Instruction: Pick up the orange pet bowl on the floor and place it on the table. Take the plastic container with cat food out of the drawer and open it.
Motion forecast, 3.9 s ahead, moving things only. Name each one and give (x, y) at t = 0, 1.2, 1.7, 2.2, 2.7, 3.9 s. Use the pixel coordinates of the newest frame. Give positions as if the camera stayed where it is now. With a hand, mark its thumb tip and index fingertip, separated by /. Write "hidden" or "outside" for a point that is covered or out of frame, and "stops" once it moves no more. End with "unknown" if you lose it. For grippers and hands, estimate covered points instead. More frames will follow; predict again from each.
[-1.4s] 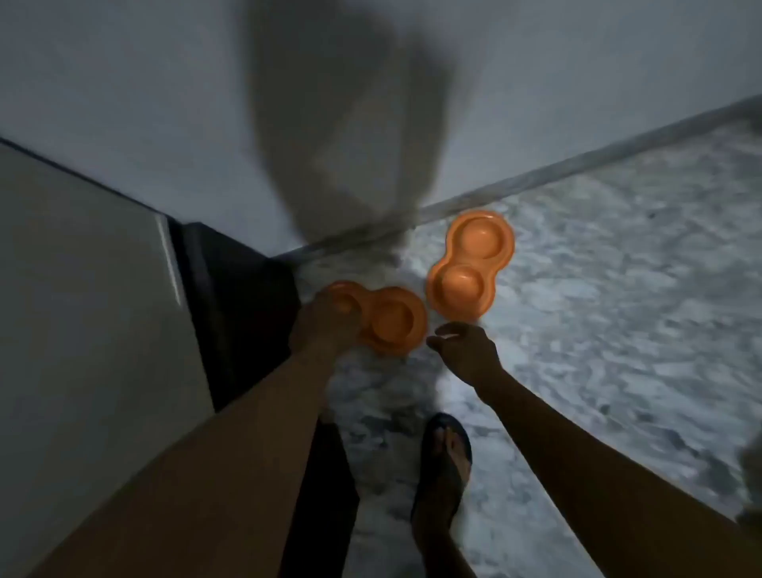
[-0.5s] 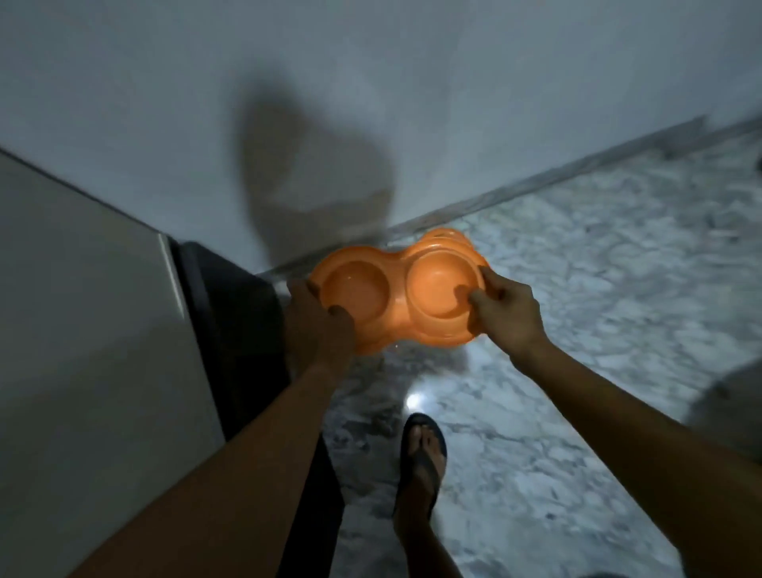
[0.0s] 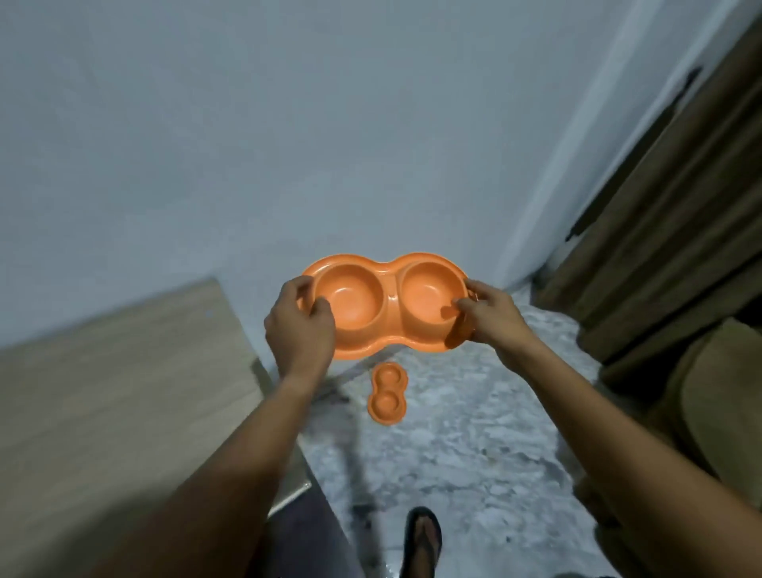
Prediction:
orange double pet bowl: (389, 303) outside outside outside stops
right hand: (453, 304)/(455, 284) outside outside outside outside unknown

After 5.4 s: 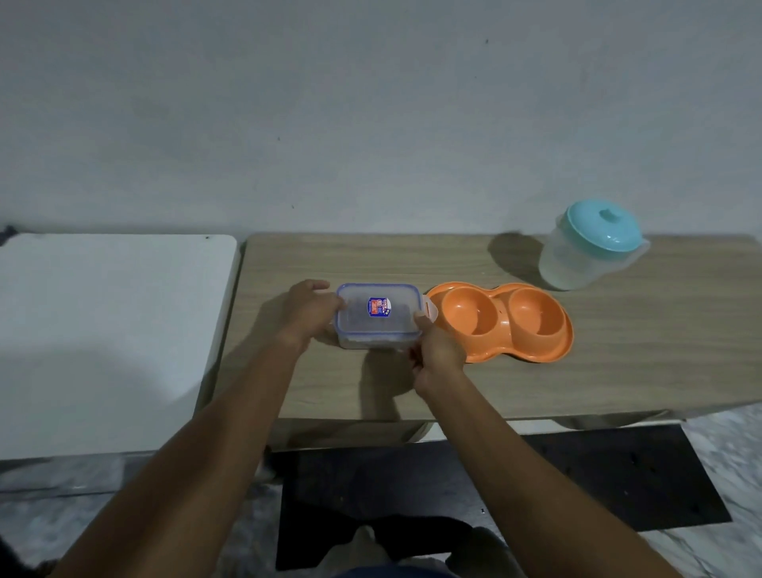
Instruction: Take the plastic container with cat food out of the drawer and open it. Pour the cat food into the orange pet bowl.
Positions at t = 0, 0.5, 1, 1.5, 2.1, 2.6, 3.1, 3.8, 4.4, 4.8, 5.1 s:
clear plastic food container: (380, 323) (381, 310) (383, 300) (380, 304) (379, 300) (413, 282) (508, 272) (535, 276) (537, 277) (532, 278) (528, 279)
clear container lid with blue rim: (380, 310) (381, 298) (382, 289) (389, 347) (371, 382) (378, 379) stops
left hand: (343, 301)/(331, 288) (382, 279)/(375, 289) (385, 263)/(364, 267) (365, 357)/(365, 342) (350, 304)/(329, 294) (377, 291)/(377, 280) (457, 293)/(439, 269) (482, 364)/(453, 309) (475, 360)/(444, 305) stops
right hand: (408, 316)/(413, 324) (383, 321)/(376, 333) (383, 308)/(384, 318) (415, 348)/(406, 331) (402, 371)/(426, 355) (467, 289)/(470, 289) (545, 280)/(535, 274) (561, 283)/(565, 255) (551, 287)/(564, 246) (545, 290)/(556, 248) (541, 291)/(552, 249)

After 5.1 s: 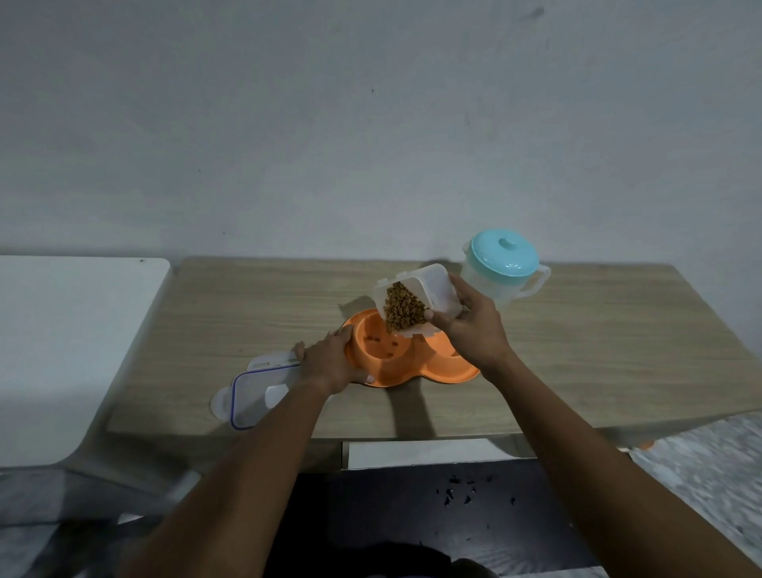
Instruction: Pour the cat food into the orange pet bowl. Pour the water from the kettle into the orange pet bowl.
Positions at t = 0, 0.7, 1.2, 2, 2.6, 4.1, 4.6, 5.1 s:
clear plastic food container: (418, 300) (421, 301) (423, 300) (428, 296) (379, 266) (366, 276) stops
clear pitcher with turquoise lid: (500, 267) (500, 267) (500, 267) (500, 267) (500, 267) (496, 270) (495, 275) (514, 294)
left hand: (378, 380)/(358, 328) (379, 382)/(361, 330) (378, 379)/(360, 327) (378, 383)/(358, 319) (376, 378)/(356, 323) (407, 351)/(401, 337) unknown
right hand: (423, 311)/(437, 272) (430, 309)/(443, 271) (432, 307)/(445, 271) (454, 304)/(454, 290) (406, 264)/(405, 274) (533, 246)/(538, 252) (522, 257)/(522, 285) (548, 273)/(541, 304)

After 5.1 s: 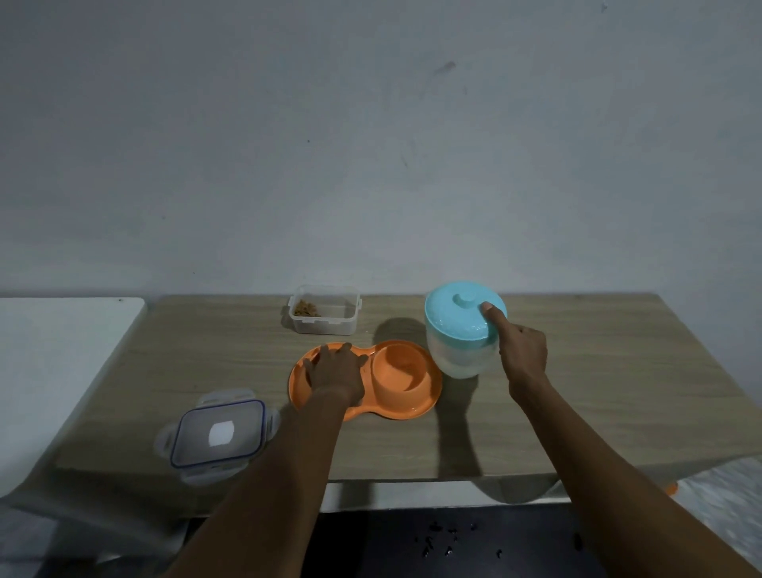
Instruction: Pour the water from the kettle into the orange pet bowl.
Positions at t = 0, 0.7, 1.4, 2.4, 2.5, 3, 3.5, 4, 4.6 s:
clear pitcher with turquoise lid: (463, 328) (448, 336) (452, 347) (467, 348) (467, 347) (470, 345) (471, 342) (474, 339) (464, 316)
left hand: (358, 398)/(365, 351) (358, 398)/(329, 344) stops
right hand: (485, 307)/(486, 339) (460, 306)/(485, 347) (442, 314)/(479, 341) (443, 316)/(489, 332) (444, 317)/(491, 332) (447, 312)/(494, 327) (451, 308)/(495, 326) (462, 304)/(501, 328) (486, 288)/(505, 324)

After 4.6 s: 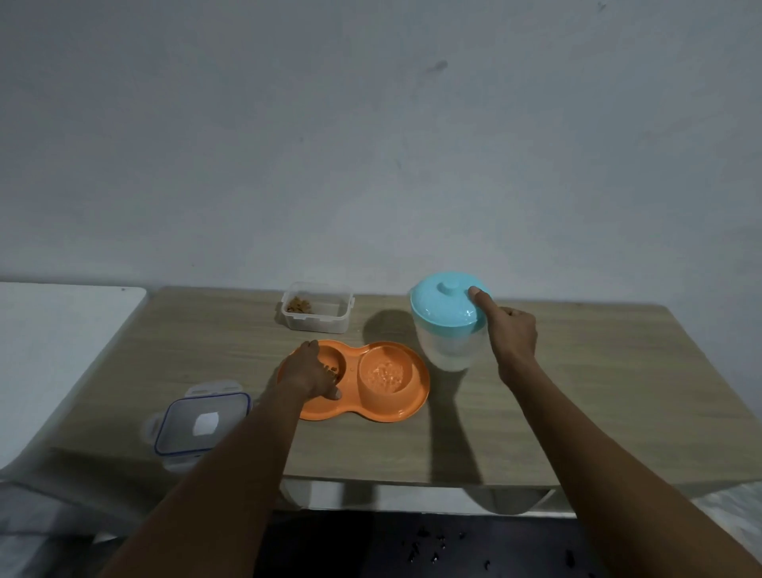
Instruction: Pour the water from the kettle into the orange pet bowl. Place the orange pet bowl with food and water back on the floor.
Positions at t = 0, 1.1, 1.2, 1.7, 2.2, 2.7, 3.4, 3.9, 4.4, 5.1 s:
orange double pet bowl: (354, 380) (353, 378) (353, 378) (385, 380) (647, 430) outside outside (646, 480) (605, 483) (605, 488)
clear pitcher with turquoise lid: (450, 318) (422, 300) stops
left hand: (341, 396)/(311, 340) (300, 364)/(290, 363) (297, 370)/(292, 369) (323, 364)/(325, 352) (586, 408)/(560, 376) outside outside (622, 484)/(614, 471) (584, 488)/(575, 473) (655, 484)/(638, 475)
right hand: (471, 291)/(490, 328) (416, 369)/(420, 381) (411, 374)/(418, 383) (450, 388)/(468, 389) (759, 458)/(752, 451) outside outside (677, 489)/(682, 483) (633, 487)/(636, 484) (663, 472)/(664, 468)

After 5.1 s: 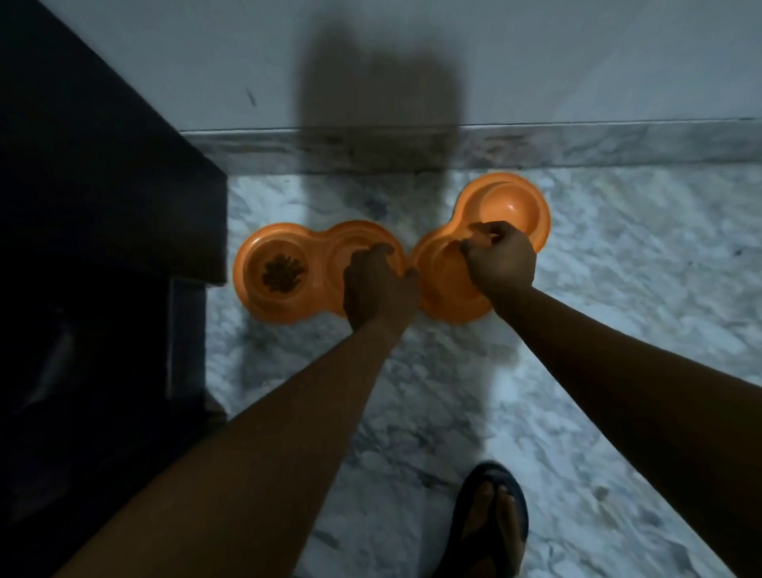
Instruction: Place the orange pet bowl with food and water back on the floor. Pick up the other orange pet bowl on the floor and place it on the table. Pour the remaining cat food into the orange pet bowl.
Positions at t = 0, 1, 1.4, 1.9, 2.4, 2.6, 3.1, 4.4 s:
orange double pet bowl: (479, 245) (673, 201) hidden hidden hidden hidden hidden hidden
left hand: (415, 268)/(392, 249) (545, 192)/(515, 173) unknown
right hand: (457, 238)/(476, 226) outside unknown

